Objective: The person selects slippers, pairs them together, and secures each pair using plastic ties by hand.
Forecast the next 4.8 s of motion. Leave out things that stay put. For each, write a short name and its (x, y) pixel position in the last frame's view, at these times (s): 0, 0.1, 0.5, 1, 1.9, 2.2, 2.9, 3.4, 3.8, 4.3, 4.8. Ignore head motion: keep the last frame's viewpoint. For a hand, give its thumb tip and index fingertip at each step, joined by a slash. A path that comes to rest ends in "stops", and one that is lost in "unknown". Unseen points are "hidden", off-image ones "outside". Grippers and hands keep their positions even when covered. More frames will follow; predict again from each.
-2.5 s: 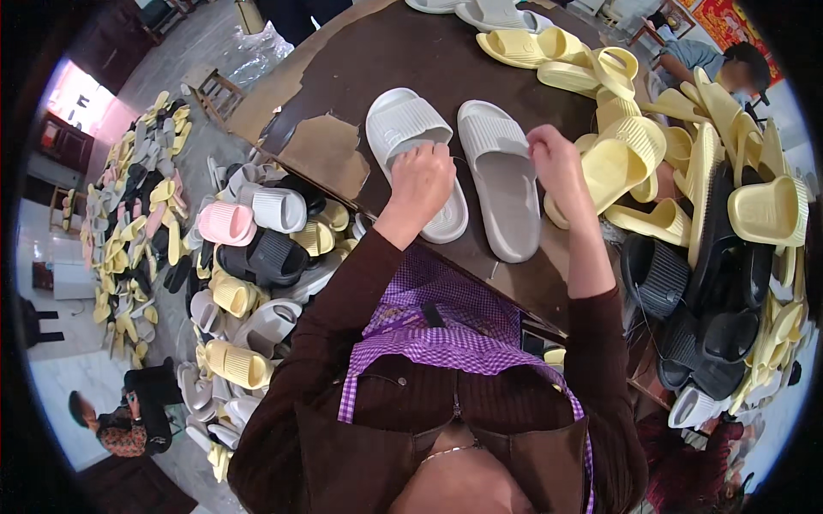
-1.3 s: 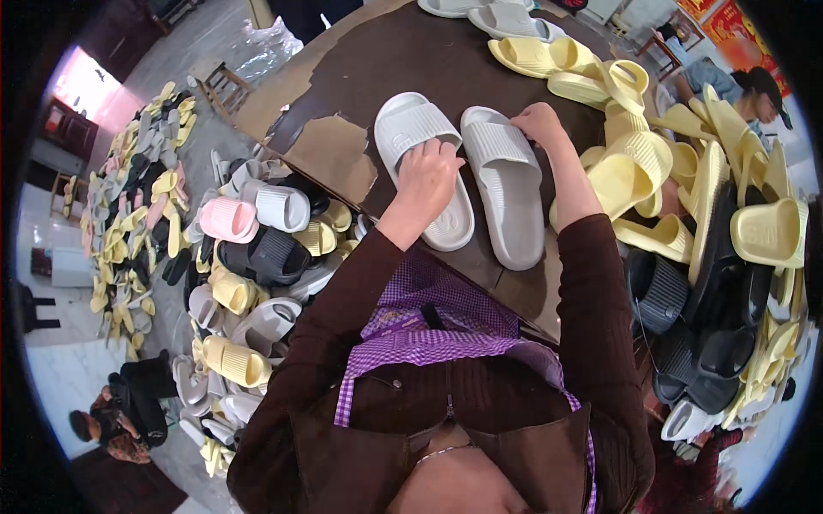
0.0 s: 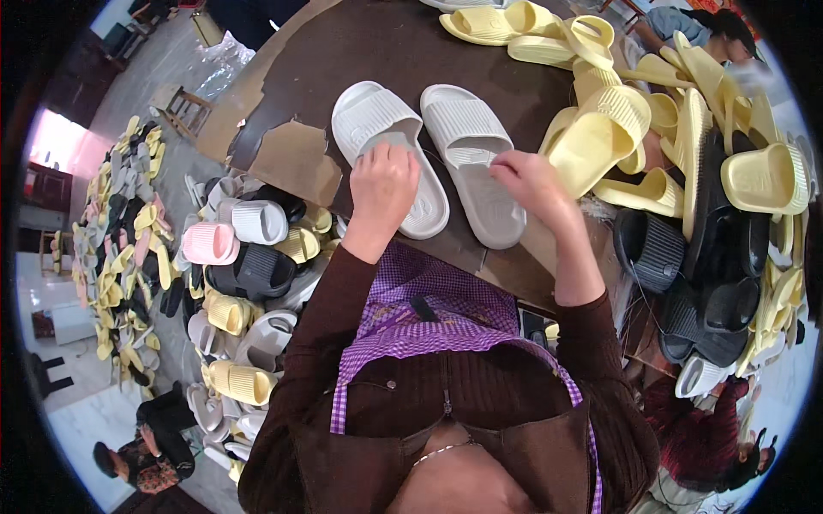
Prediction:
light gray slipper: (390, 157) (390, 157) (390, 157) (390, 157) (390, 157) (388, 156) (387, 157) (387, 157) (382, 157) (408, 181) (408, 181)
thin clear plastic tie: (484, 166) (468, 157) (450, 152) (439, 163) (468, 94) (461, 69) (420, 140) (412, 132) (409, 132) (392, 111) (400, 99)
left hand: (409, 157)/(398, 162) (409, 160)/(399, 164) (409, 170)/(401, 173) (417, 179)/(409, 179) (437, 157)/(425, 159) (419, 151)/(414, 145) (409, 151)/(411, 136) (408, 150)/(412, 130) (398, 142)/(398, 128) (363, 107)/(364, 105) (385, 80)/(371, 86)
right hand: (497, 168)/(496, 160) (484, 174)/(483, 161) (465, 168)/(463, 157) (466, 182)/(463, 165) (475, 95)/(485, 102) (461, 78)/(466, 80) (443, 161)/(441, 158) (425, 154)/(423, 152) (428, 138)/(426, 137) (429, 133)/(427, 131) (422, 139)/(422, 135)

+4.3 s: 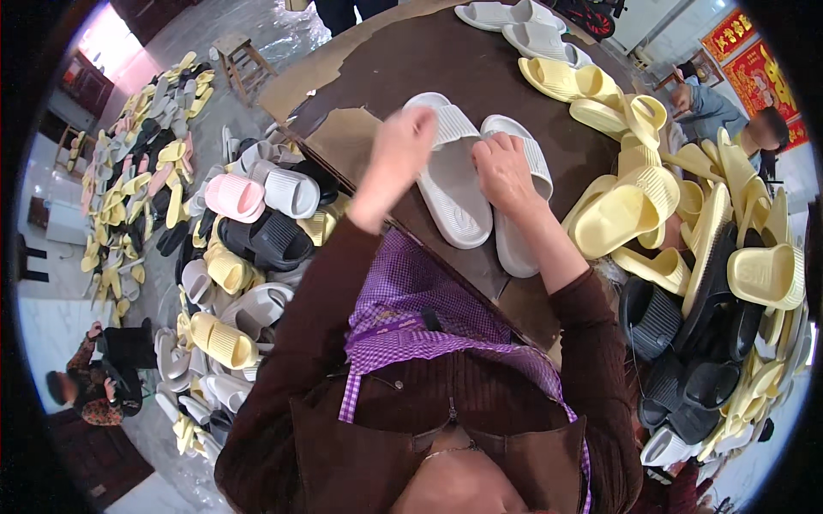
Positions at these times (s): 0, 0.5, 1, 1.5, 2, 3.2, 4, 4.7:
light gray slipper: (447, 168) (447, 168) (447, 168) (447, 168) (447, 168) (447, 168) (447, 168) (494, 222)
thin clear plastic tie: (455, 132) (461, 124) (517, 128) (520, 134) (517, 137) (513, 143) hidden hidden
left hand: (433, 120)/(431, 118) (451, 101)/(435, 103) (502, 124)/(498, 126) (515, 131)/(519, 135) (514, 135)/(517, 133) (509, 144)/(511, 144) (421, 147)/(417, 136) (432, 263)/(427, 255)
right hand: (481, 162)/(480, 160) (474, 166)/(475, 163) (523, 142)/(524, 139) (525, 143)/(525, 140) (521, 143)/(523, 142) (519, 146)/(520, 143) (579, 214)/(581, 202) (528, 267)/(553, 243)

